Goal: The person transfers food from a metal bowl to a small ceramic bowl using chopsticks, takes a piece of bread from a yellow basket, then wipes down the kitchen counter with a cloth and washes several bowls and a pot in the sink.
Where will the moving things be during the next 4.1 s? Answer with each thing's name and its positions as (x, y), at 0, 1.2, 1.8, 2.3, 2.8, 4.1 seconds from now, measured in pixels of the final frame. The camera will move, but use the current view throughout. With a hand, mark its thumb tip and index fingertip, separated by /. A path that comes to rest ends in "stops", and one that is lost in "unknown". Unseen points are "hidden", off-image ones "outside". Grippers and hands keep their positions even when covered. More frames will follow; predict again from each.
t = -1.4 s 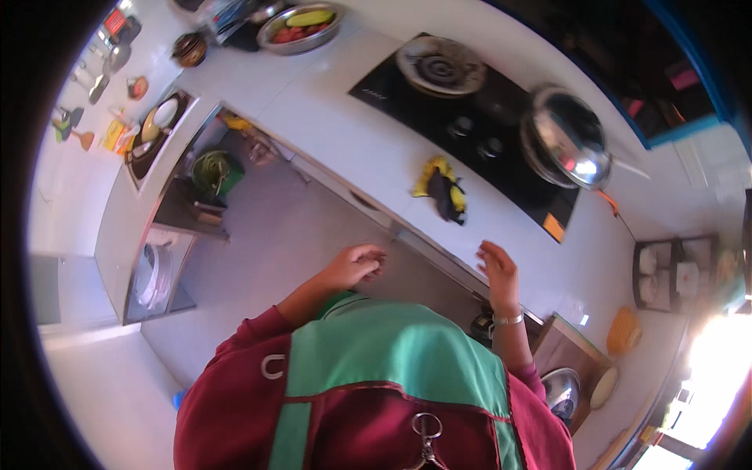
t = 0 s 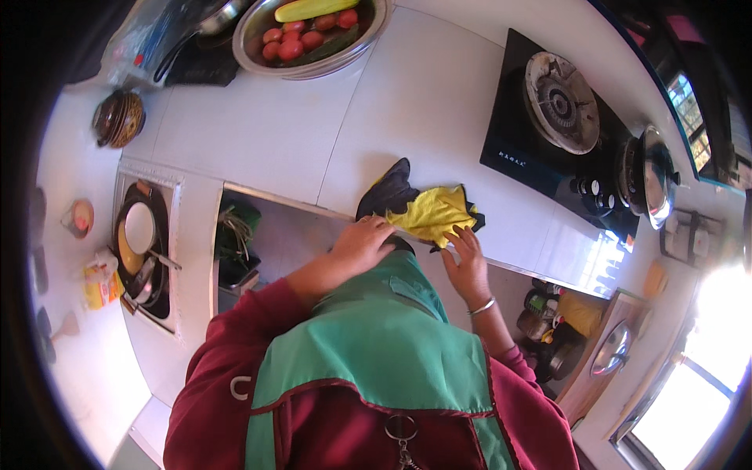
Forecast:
yellow and black cloth: (421, 209) (420, 27) (198, 115) (148, 123) (225, 147) (186, 254)
left hand: (389, 251)/(395, 224) (412, 68)/(399, 49) (225, 148)/(212, 134) (162, 133)/(151, 134) (258, 181)/(238, 165) (213, 264)/(201, 253)
right hand: (444, 252)/(448, 234) (409, 52)/(405, 34) (219, 133)/(213, 116) (160, 127)/(155, 120) (246, 171)/(236, 161) (210, 242)/(199, 232)

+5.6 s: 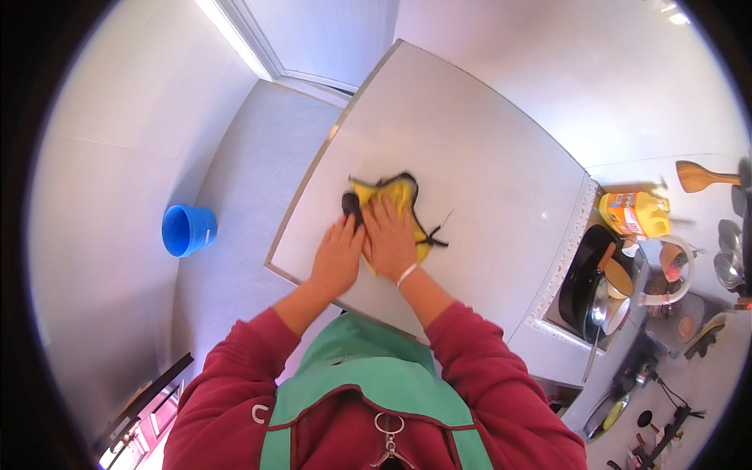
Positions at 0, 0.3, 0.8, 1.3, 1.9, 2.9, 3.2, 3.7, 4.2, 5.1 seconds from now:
yellow and black cloth: (388, 209) (433, 263) stops
blue plastic bucket: (188, 229) (188, 229) (188, 229) (188, 229) (191, 228) (201, 318) (302, 456) (547, 447) (588, 394) (582, 391)
left hand: (353, 249)/(360, 224) (412, 294)/(421, 283) (251, 294)/(256, 278) (187, 268)/(189, 260) (196, 241)/(192, 234) (194, 348)/(195, 341) (304, 460)/(300, 455) outside (624, 439)/(632, 434) (639, 400)/(642, 395)
right hand: (366, 234)/(369, 208) (422, 283)/(428, 264) (298, 265)/(287, 245) (199, 240)/(206, 244) (206, 199)/(214, 207) (274, 353)/(275, 347) (356, 408)/(356, 399) (488, 467)/(486, 452) (541, 448)/(534, 441) (549, 452)/(543, 447)

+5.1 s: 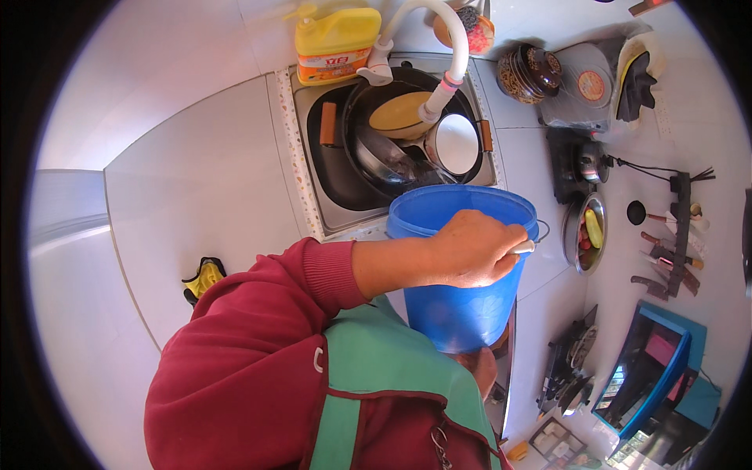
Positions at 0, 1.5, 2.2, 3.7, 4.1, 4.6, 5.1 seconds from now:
blue plastic bucket: (462, 266) (516, 269) (486, 316) (115, 347) (153, 345) (161, 353) (161, 353)
left hand: (511, 259)/(513, 246) (506, 214)/(510, 200) (504, 339)/(516, 322) (113, 348)/(114, 346) (145, 353)/(145, 351) (175, 366)/(178, 359) (260, 266)/(270, 245)
right hand: (481, 351)/(473, 347) (561, 350)/(561, 344) (483, 374)/(488, 361) (135, 368)/(137, 363) (158, 369)/(160, 363) (197, 413)/(192, 401) (355, 439)/(351, 426)

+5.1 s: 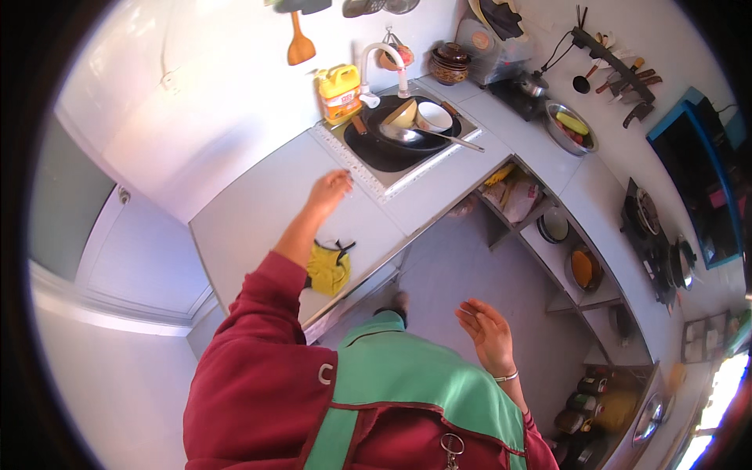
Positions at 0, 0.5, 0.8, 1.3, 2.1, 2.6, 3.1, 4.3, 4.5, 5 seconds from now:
yellow and black cloth: (328, 267) hidden hidden hidden (331, 242) (452, 123) (448, 112) (417, 159) (414, 144) (401, 128)
small steel bowl: (399, 134) (399, 134) (399, 134) (399, 134) (399, 134) (399, 134) (392, 129) (387, 128) stops
left hand: (347, 180)/(349, 174) (355, 108)/(345, 104) (367, 116)/(362, 111) (360, 105)/(357, 104) (344, 231)/(336, 224) (420, 141)/(411, 139) (399, 136)/(378, 152) (402, 145)/(373, 133) (402, 145)/(372, 139) (368, 121)/(359, 136)
right hand: (482, 314)/(471, 302) (525, 208)/(517, 202) (511, 190)/(503, 187) (507, 179)/(498, 178) (456, 153)/(446, 157) (453, 125)/(446, 126) (449, 116)/(443, 116) (420, 163)/(417, 161) (415, 150)/(411, 151) (410, 150)/(400, 148)

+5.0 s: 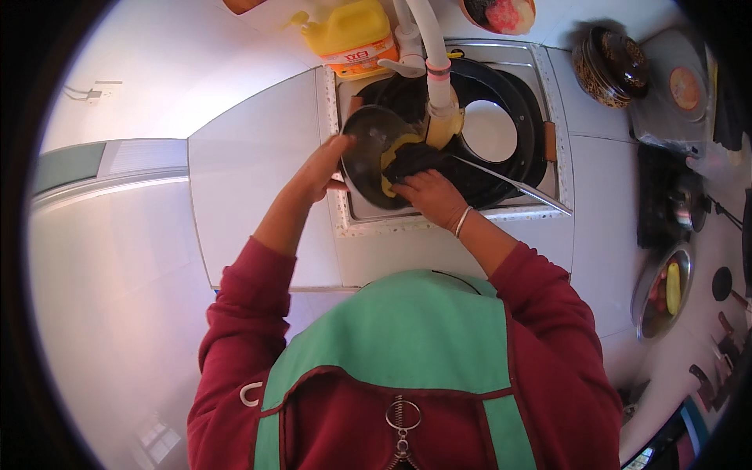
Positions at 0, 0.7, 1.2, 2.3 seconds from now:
yellow and black cloth: (409, 162) (409, 164) (411, 178) (464, 189)
small steel bowl: (376, 155) (380, 144) (385, 134) (311, 186)
yellow bowl: (443, 125) (443, 125) (443, 125) (430, 116)
left hand: (350, 134)/(351, 132) (365, 154)/(358, 145) (377, 164)/(349, 136) (434, 144)/(451, 151)
right hand: (407, 196)/(396, 184) (401, 198)/(391, 184) (400, 199)/(393, 190) (466, 191)/(467, 184)

